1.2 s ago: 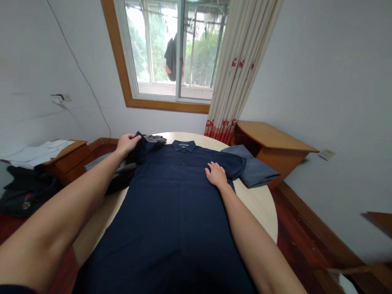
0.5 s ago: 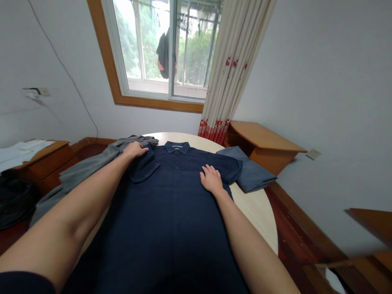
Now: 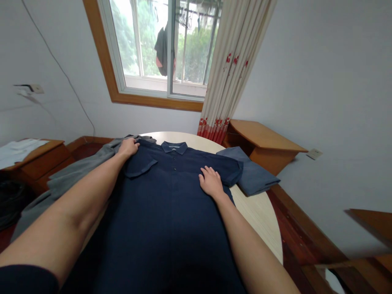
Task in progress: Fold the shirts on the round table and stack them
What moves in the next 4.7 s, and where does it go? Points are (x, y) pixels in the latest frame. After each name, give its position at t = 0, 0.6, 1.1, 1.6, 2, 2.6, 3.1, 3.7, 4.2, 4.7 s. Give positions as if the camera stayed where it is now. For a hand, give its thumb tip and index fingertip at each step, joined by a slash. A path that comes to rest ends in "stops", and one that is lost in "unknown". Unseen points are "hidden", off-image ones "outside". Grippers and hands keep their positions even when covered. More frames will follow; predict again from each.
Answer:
navy short-sleeved collared shirt: (170, 203) (170, 209) (166, 212) (161, 207) (158, 203) (158, 202) (160, 205) (160, 205) (157, 204) (161, 204)
left hand: (140, 144)/(138, 145) (124, 170)/(129, 168) (124, 176)/(128, 174) (118, 175)/(121, 172) (117, 174)/(123, 172) (114, 173)/(124, 170) (117, 175)/(124, 170) (119, 170)/(123, 174) (122, 173)/(122, 172) (138, 179)/(140, 171)
right hand: (200, 175)/(201, 169) (200, 174)/(201, 168) (180, 169)/(180, 164) (153, 163)/(153, 156) (144, 145)/(138, 142) (145, 143)/(148, 150) (147, 166)/(151, 166) (145, 150)/(147, 143) (142, 144)/(142, 138) (154, 167)/(155, 159)

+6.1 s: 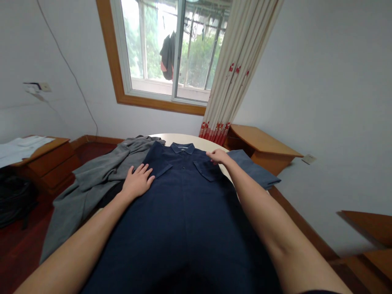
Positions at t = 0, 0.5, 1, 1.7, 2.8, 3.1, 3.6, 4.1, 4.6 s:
navy short-sleeved collared shirt: (183, 200) (182, 196) (182, 192) (184, 190) (185, 195) (185, 195) (185, 195) (186, 196) (192, 201)
left hand: (153, 176)/(153, 169) (159, 173)/(157, 165) (159, 155)/(157, 149) (179, 157)/(177, 152) (170, 178)/(167, 168) (155, 196)/(154, 183) (164, 221)/(164, 202) (138, 228)/(131, 210) (160, 245)/(167, 212)
right hand: (205, 154)/(209, 158) (202, 163)/(208, 159) (205, 161)/(211, 157) (195, 155)/(197, 152) (191, 176)/(192, 169) (209, 187)/(210, 178) (211, 200)/(211, 189) (220, 198)/(220, 189) (220, 198)/(220, 190)

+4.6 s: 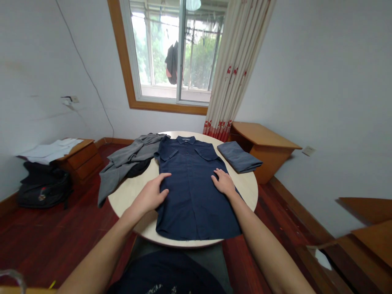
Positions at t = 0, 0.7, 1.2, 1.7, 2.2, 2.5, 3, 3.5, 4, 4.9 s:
navy short-sleeved collared shirt: (190, 175) (196, 175) (194, 174) (193, 167) (195, 169) (195, 173) (195, 175) (194, 177) (194, 177) (192, 171)
left hand: (167, 191)/(171, 176) (179, 179)/(177, 177) (175, 177)/(175, 169) (176, 165)/(175, 160) (177, 174)/(175, 166) (175, 184)/(173, 170) (172, 155)/(171, 158) (175, 145)/(178, 141) (179, 139)/(179, 135) (185, 149)/(182, 144)
right hand: (212, 176)/(214, 171) (213, 176)/(213, 171) (212, 175)/(214, 169) (209, 166)/(212, 161) (209, 171)/(212, 165) (211, 180)/(214, 172) (190, 182)/(190, 181) (185, 201)/(180, 197) (190, 206)/(182, 206) (198, 165)/(200, 159)

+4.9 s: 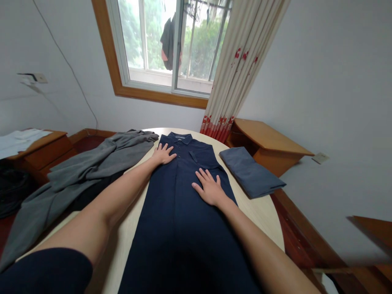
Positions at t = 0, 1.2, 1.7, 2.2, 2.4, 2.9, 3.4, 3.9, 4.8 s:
navy short-sleeved collared shirt: (184, 184) (186, 190) (187, 184) (187, 189) (185, 189) (177, 191) (182, 184) (180, 181) (177, 176)
left hand: (177, 155)/(172, 147) (156, 292)/(171, 244) (196, 228)/(200, 218) (197, 244)/(204, 228) (198, 244)/(206, 227) (194, 233)/(211, 219) (196, 254)/(202, 245) (203, 261)/(195, 257) (195, 230)/(202, 222)
right hand: (192, 183)/(195, 172) (201, 175)/(201, 171) (225, 194)/(229, 184) (222, 216)/(236, 217) (222, 211)/(232, 208) (205, 226)/(205, 213) (208, 155)/(210, 154) (200, 145)/(199, 145) (183, 147)/(187, 142)

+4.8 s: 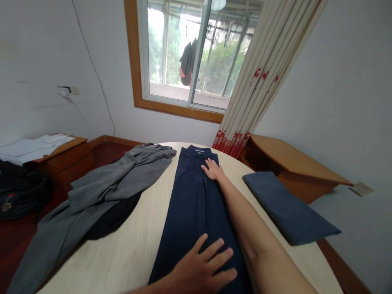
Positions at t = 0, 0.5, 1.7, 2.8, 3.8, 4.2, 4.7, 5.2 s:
navy short-sleeved collared shirt: (197, 200) (198, 197) (200, 219) (201, 210) (205, 220) (198, 208) (199, 214) (198, 231)
left hand: (226, 286)/(235, 275) (223, 285)/(233, 275) (174, 208)/(181, 202) (170, 230)/(185, 222) (184, 198)/(181, 202) (175, 212)/(168, 197) (166, 257)/(161, 238) (198, 225)/(197, 210)
right hand: (202, 165)/(205, 160) (211, 153)/(212, 151) (237, 264)/(225, 236) (229, 234)/(221, 234) unknown

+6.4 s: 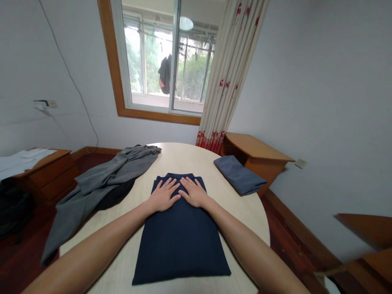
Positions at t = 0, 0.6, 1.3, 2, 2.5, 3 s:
navy short-sleeved collared shirt: (180, 219) (180, 215) (181, 210) (183, 200) (184, 196) (182, 176)
left hand: (180, 195)/(181, 184) (163, 185)/(161, 177) (159, 186)/(158, 178) (149, 206)/(165, 193) (157, 197)/(168, 199) (165, 178)/(163, 180)
right hand: (179, 192)/(178, 181) (194, 185)/(197, 178) (199, 187)/(203, 189) (209, 201)/(199, 186) (205, 194)/(202, 195) (200, 176)/(203, 182)

